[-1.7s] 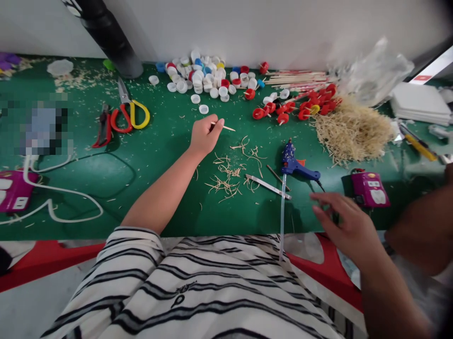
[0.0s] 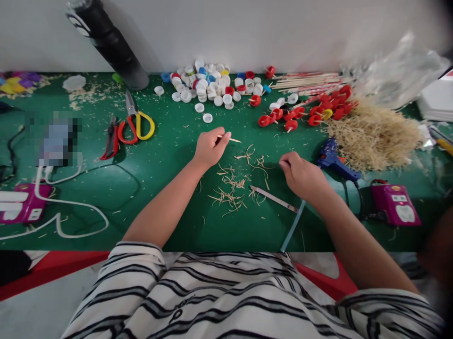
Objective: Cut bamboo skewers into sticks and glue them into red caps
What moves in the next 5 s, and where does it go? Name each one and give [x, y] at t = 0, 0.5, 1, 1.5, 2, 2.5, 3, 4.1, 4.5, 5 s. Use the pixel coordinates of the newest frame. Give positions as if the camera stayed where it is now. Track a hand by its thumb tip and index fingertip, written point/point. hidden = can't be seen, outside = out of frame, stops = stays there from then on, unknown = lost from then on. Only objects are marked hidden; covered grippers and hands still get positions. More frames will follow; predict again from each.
short bamboo stick: [230, 139] [229, 138] [229, 139] [228, 140] [228, 135] [229, 130] [215, 145] [218, 151] stops
slim metal utility knife: [274, 199] [274, 199] [274, 199] [269, 196] [283, 165] [263, 148] [245, 161] [230, 149] [230, 150] [232, 156]
right hand: [281, 162]/[279, 163] [308, 142]/[311, 145] unknown

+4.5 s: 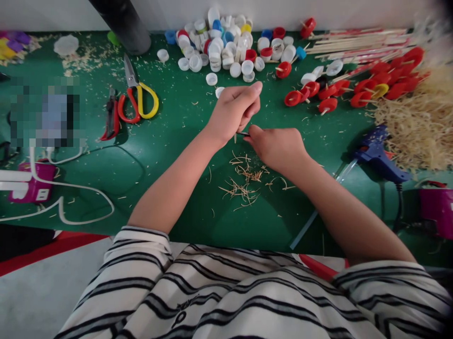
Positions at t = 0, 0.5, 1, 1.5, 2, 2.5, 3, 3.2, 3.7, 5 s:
short bamboo stick: [235, 137] [234, 138] [233, 138] [234, 137] [235, 136] [233, 133] [231, 133] [230, 132] [213, 125] [211, 107]
slim metal utility knife: [247, 135] [248, 142] [248, 134] [247, 135] [249, 142] [283, 136] [239, 202] [222, 217] [262, 152] [269, 221]
small bunch of bamboo shavings: [247, 177] [247, 177] [247, 177] [247, 177] [247, 177] [247, 177] [249, 171] [250, 172] [261, 141] [275, 151]
left hand: [260, 54]/[246, 115] [275, 65]/[251, 117] [259, 84]/[251, 110] [261, 83]/[249, 110] [268, 79]/[251, 109] [259, 60]/[246, 101] [252, 58]/[243, 98] [245, 58]/[238, 97] [211, 66]/[207, 84] [215, 49]/[210, 66]
right hand: [246, 137]/[253, 139] [248, 145]/[256, 145] [247, 134]/[254, 135] [247, 137]/[255, 138] [250, 145]/[257, 146] [278, 143]/[281, 147] [246, 207]/[238, 205] [230, 216]/[231, 219] [271, 155]/[270, 159] [275, 221]/[277, 229]

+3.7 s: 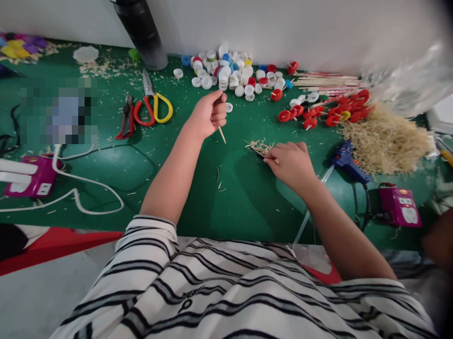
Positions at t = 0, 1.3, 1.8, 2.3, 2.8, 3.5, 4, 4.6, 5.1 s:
short bamboo stick: [221, 132] [225, 117] [246, 141] [247, 142] [246, 147] [262, 156] [259, 148] stops
slim metal utility knife: [262, 156] [269, 215] [273, 156] [261, 171] [282, 151] [313, 144] [306, 143] [271, 160] [305, 143]
small bunch of bamboo shavings: [260, 148] [272, 155] [270, 145] stops
left hand: [224, 86]/[221, 99] [233, 76]/[230, 86] [257, 109]/[255, 119] [261, 116]/[261, 126] [244, 137]/[247, 129] [265, 143]/[260, 147] [262, 138]/[262, 134] [258, 135]/[261, 138] [254, 140]/[257, 142]
right hand: [269, 159]/[267, 163] [275, 214]/[276, 222] [279, 156]/[278, 160] [267, 171]/[265, 174] [286, 154]/[285, 154] [318, 129]/[307, 142] [305, 133]/[307, 140] [276, 161]/[270, 158] [303, 143]/[297, 143]

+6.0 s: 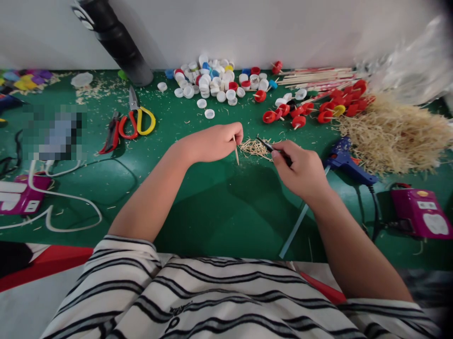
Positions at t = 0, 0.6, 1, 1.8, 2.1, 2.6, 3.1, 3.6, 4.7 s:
short bamboo stick: [236, 151] [241, 157] [241, 160] [244, 152] [235, 153] [236, 150] [236, 145] stops
slim metal utility knife: [275, 152] [253, 167] [253, 164] [252, 164] [250, 164] [251, 155] [250, 144] [244, 142] [243, 143]
left hand: [233, 143]/[235, 146] [245, 139]/[232, 148] [248, 149]/[231, 152] [239, 141]/[235, 144] [237, 146]/[233, 143] [241, 140]/[242, 140] [238, 128]/[242, 133] [235, 125]/[236, 134] [238, 127]/[235, 134]
right hand: [274, 154]/[269, 151] [256, 169]/[250, 165] [256, 166]/[250, 161] [253, 167]/[245, 163] [252, 168]/[245, 162] [254, 158]/[250, 153] [249, 145]/[254, 146] [243, 145]/[251, 147] [243, 146]/[251, 147]

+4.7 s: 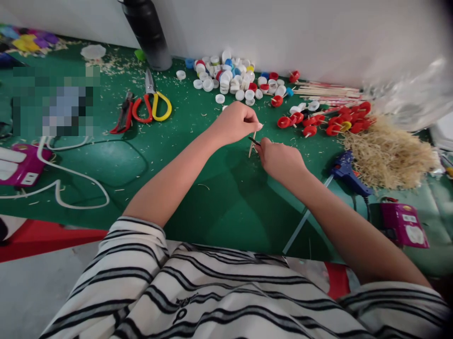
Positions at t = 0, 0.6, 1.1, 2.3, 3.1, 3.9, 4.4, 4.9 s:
short bamboo stick: [253, 142] [248, 141] [249, 141] [249, 143] [245, 136] [245, 145] [247, 149] [251, 156]
slim metal utility knife: [257, 143] [253, 150] [254, 160] [205, 227] [237, 173] [300, 176] [288, 152] [291, 152]
left hand: [258, 127]/[253, 133] [247, 126]/[243, 131] [253, 126]/[247, 131] [253, 129]/[251, 133] [249, 119]/[246, 123] [251, 129]/[247, 132] [253, 133]/[249, 136] [261, 142]/[257, 144]
right hand: [257, 147]/[263, 149] [254, 154]/[259, 157] [256, 163]/[261, 164] [213, 220]/[206, 219] [244, 174]/[241, 171] [292, 178]/[290, 170] [283, 155]/[284, 154] [286, 155]/[287, 155]

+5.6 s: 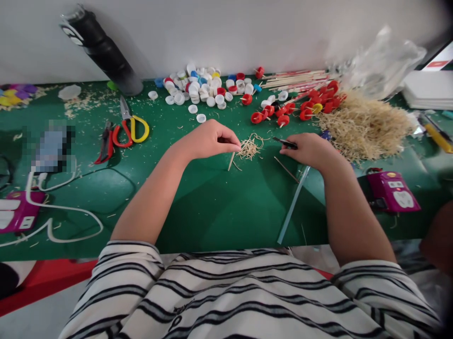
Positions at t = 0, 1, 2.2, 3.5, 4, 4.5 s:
short bamboo stick: [231, 159] [231, 157] [239, 155] stops
slim metal utility knife: [288, 144] [279, 142] [248, 156] [247, 158] stops
left hand: [239, 150]/[238, 151] [234, 145]/[240, 146] [243, 140]/[241, 148] [242, 133]/[242, 142] [243, 133]/[243, 143] [246, 133]/[241, 145]
right hand: [281, 151]/[286, 152] [267, 144]/[275, 153] [252, 157]/[242, 151] [251, 162]/[249, 160] stops

